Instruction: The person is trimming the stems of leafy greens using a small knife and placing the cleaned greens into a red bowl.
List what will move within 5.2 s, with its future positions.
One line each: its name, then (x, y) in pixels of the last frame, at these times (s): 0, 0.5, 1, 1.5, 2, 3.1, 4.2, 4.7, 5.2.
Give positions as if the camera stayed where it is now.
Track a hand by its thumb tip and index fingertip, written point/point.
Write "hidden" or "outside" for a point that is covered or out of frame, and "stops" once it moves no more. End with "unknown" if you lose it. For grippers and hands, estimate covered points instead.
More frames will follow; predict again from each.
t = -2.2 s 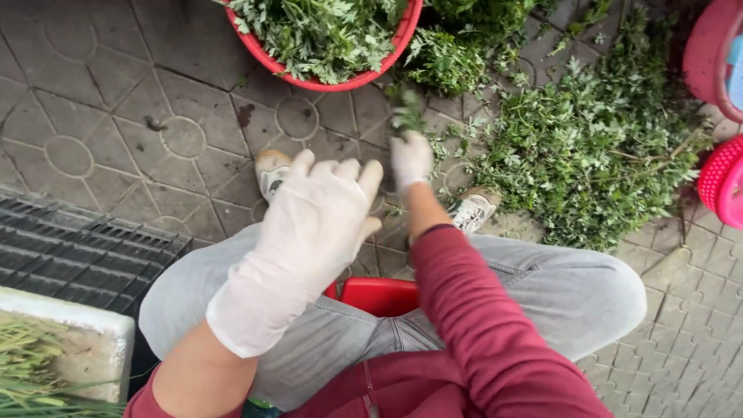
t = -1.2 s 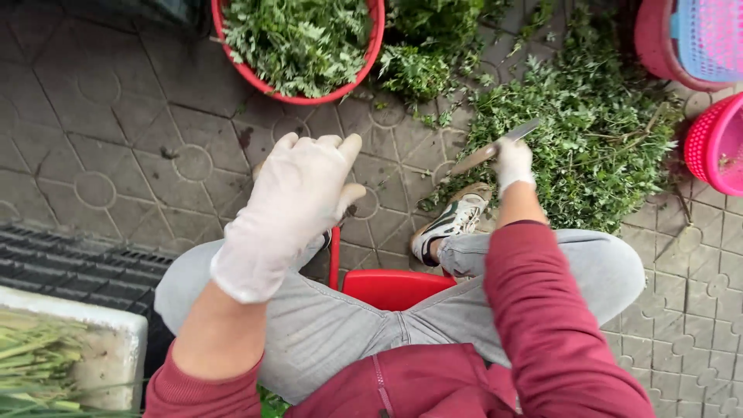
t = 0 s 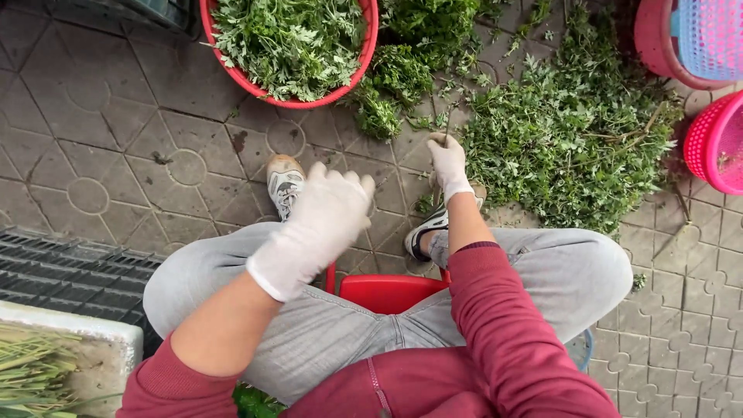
small knife: (442, 157) (410, 156) (417, 160) (426, 166) (463, 177) (493, 172) (427, 185) (481, 167) (444, 171)
leafy green sprig: (381, 118) (365, 109) (363, 153) (358, 205) (381, 310) (449, 231) (442, 212) hidden hidden
left hand: (365, 227)/(363, 188) (361, 195)/(358, 151) (348, 169)/(341, 137) (340, 150)/(328, 127) (356, 148)/(355, 145) (374, 159)/(372, 152) (390, 145)/(389, 140) unknown
right hand: (427, 141)/(429, 135) (392, 134)/(397, 126) (397, 164)/(398, 152) (401, 155)/(406, 152) (443, 142)/(445, 147) (490, 132)/(485, 138) (420, 152)/(418, 129) (521, 121)/(498, 123) (431, 171)/(433, 171)

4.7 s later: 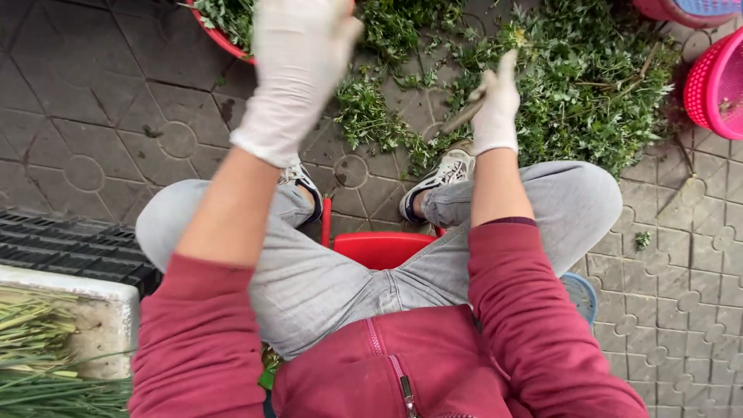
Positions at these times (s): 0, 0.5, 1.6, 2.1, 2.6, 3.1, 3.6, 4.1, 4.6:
small knife: (467, 113) (435, 133) (420, 126) (443, 121) (410, 105) (422, 105) (411, 131) (436, 120) (410, 112)
leafy green sprig: hidden (416, 153) (384, 86) (370, 32) hidden hidden hidden hidden hidden
leafy green sprig: hidden hidden hidden hidden (380, 96) (387, 97) (378, 61) (406, 86) (378, 81)
right hand: (503, 56)/(481, 65) (422, 133)/(424, 135) (418, 85)/(404, 75) (481, 61)/(463, 64) (398, 105)/(401, 105) (391, 92)/(393, 86) (406, 87)/(400, 62) (488, 58)/(446, 64) (393, 76)/(390, 67)

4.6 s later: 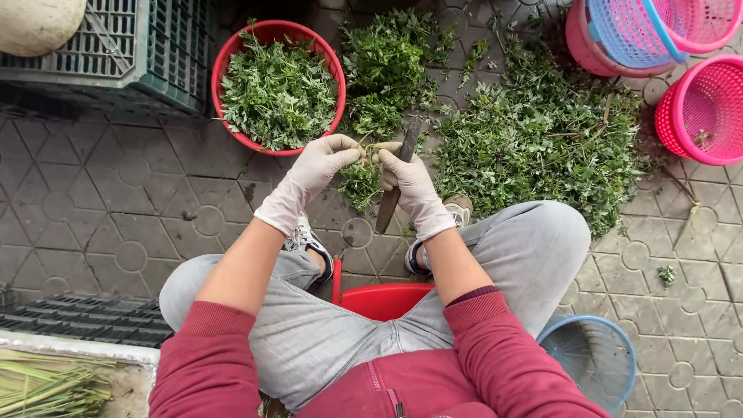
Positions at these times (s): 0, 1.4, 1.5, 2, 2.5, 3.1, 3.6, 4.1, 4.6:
small knife: (398, 174) (409, 162) (428, 170) (399, 208) (403, 188) (431, 204) (426, 165) (412, 194) (392, 161)
leafy green sprig: (367, 153) (364, 166) (317, 116) hidden hidden hidden hidden hidden hidden
leafy green sprig: hidden hidden hidden (375, 185) (377, 162) (372, 157) hidden hidden hidden
leafy green sprig: hidden hidden hidden hidden hidden hidden hidden (398, 159) (367, 114)
left hand: (364, 152)/(365, 147) (366, 149)/(371, 147) (311, 108)/(316, 116) (299, 111)/(276, 94) (373, 180)/(369, 169) (356, 162)/(355, 164) (392, 130)/(393, 136) unknown
right hand: (379, 148)/(377, 142) (440, 111)/(424, 108) (460, 125)/(453, 119) (391, 188)/(392, 189) (382, 160)/(386, 162) (447, 143)/(422, 151) (436, 102)/(429, 99) (399, 173)/(403, 166) (379, 162)/(369, 137)

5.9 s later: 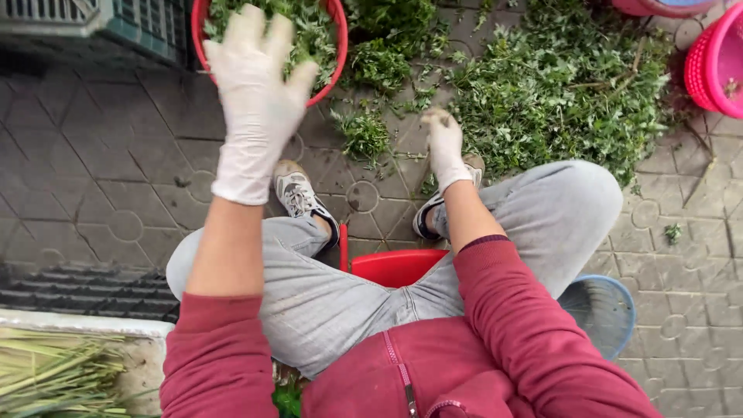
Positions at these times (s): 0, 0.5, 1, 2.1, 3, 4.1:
small knife: hidden hidden (426, 143) (440, 134) hidden (380, 160)
leafy green sprig: hidden (372, 136) (365, 124) (392, 154) hidden hidden
leafy green sprig: hidden hidden hidden hidden (354, 156) (346, 124)
left hand: (314, 64)/(293, 29) (311, 87)/(292, 41) (332, 102)/(328, 102) (383, 131)/(378, 132) (260, 70)/(230, 35) (329, 120)/(343, 89)
right hand: (433, 118)/(430, 111) (375, 159)/(378, 161) (407, 120)/(407, 123) (476, 72)/(457, 83) (346, 166)/(349, 156) (354, 122)/(342, 124)

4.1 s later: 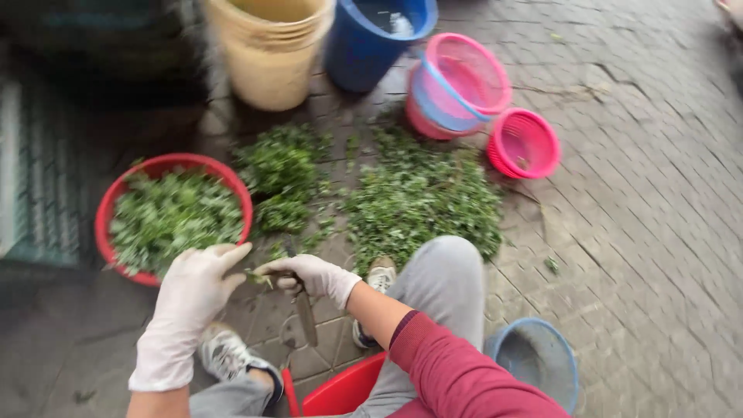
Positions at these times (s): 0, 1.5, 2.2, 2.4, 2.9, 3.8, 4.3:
small knife: (302, 296) hidden hidden (327, 268) (338, 270) (315, 295) (303, 280)
leafy green sprig: hidden (286, 262) (277, 265) (270, 270) (295, 262) (286, 258) hidden
left hand: (244, 278)/(251, 250) (184, 235)/(156, 240) (225, 259)/(199, 231) (228, 259)/(210, 238) (285, 260)/(285, 259) (288, 264)/(285, 267) (157, 228)/(112, 219)
right hand: (269, 272)/(258, 277) (332, 238)/(325, 244) (299, 273)/(297, 267) (304, 265)/(303, 263) (306, 261)/(309, 255) (290, 245)/(287, 241) (300, 283)/(295, 282)

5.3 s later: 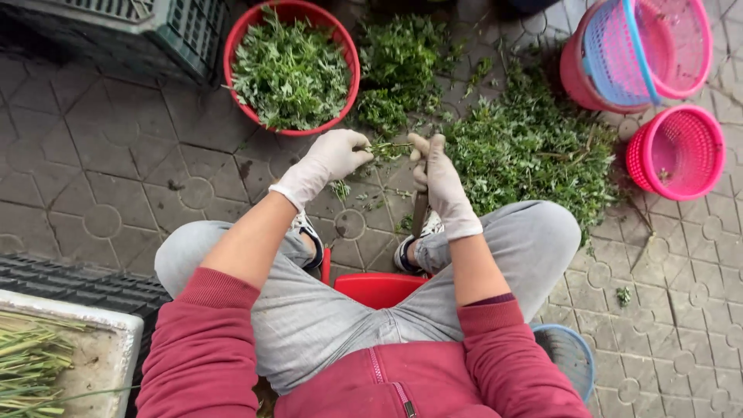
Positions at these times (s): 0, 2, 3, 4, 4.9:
small knife: (423, 192) (380, 197) (392, 192) hidden (388, 186)
leafy green sprig: hidden (347, 166) (392, 134) hidden hidden
leafy green sprig: hidden hidden hidden (380, 153) (380, 130)
left hand: (371, 156)/(368, 154) (300, 88)/(286, 79) (385, 146)/(380, 148) (322, 80)/(298, 25) (374, 140)/(372, 141)
right hand: (439, 129)/(405, 140) (359, 186)/(359, 181) (387, 134)/(392, 135) (381, 164)/(379, 163) (384, 140)/(384, 126)

